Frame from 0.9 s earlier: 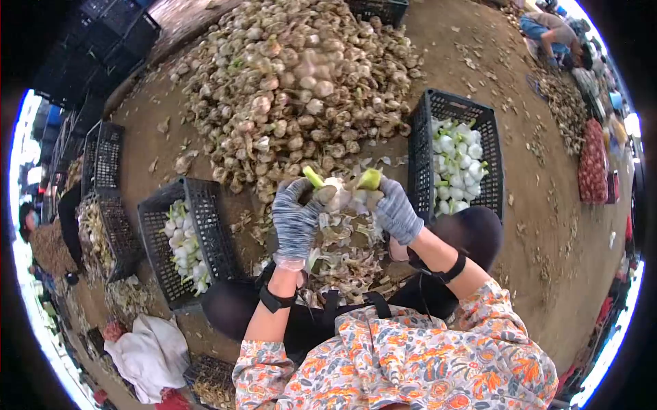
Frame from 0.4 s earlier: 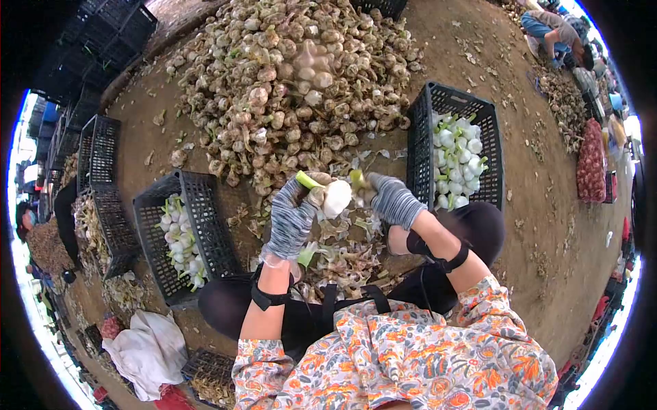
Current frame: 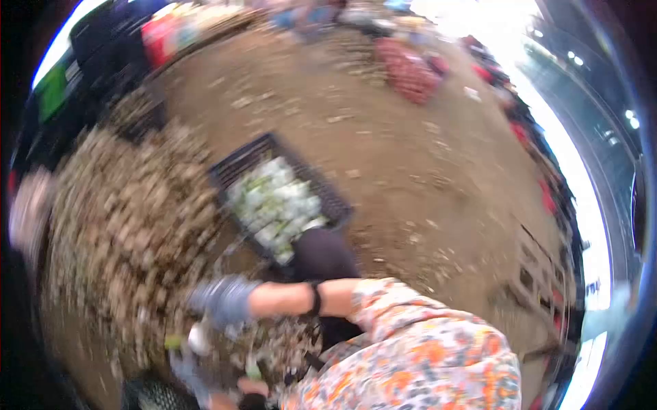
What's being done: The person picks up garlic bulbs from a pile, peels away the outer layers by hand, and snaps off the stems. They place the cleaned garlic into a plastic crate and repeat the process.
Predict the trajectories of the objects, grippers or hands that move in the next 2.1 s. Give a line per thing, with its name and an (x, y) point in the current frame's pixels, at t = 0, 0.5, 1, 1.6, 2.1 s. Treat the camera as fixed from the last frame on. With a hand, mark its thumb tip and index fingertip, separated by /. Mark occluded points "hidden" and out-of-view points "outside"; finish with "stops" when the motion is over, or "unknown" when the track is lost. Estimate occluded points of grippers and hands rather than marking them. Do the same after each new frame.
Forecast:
garlic bulb with green stem: (198, 338) (214, 343) (181, 333) (190, 328) (206, 239)
left hand: (182, 342)/(176, 333) (211, 329)/(197, 319) (177, 340)/(185, 328) (191, 342)/(192, 339) (182, 353)/(183, 347)
right hand: (215, 321)/(194, 302) (211, 331)/(198, 324) (210, 317)/(199, 306) (207, 317)/(203, 311) (197, 273)/(198, 275)

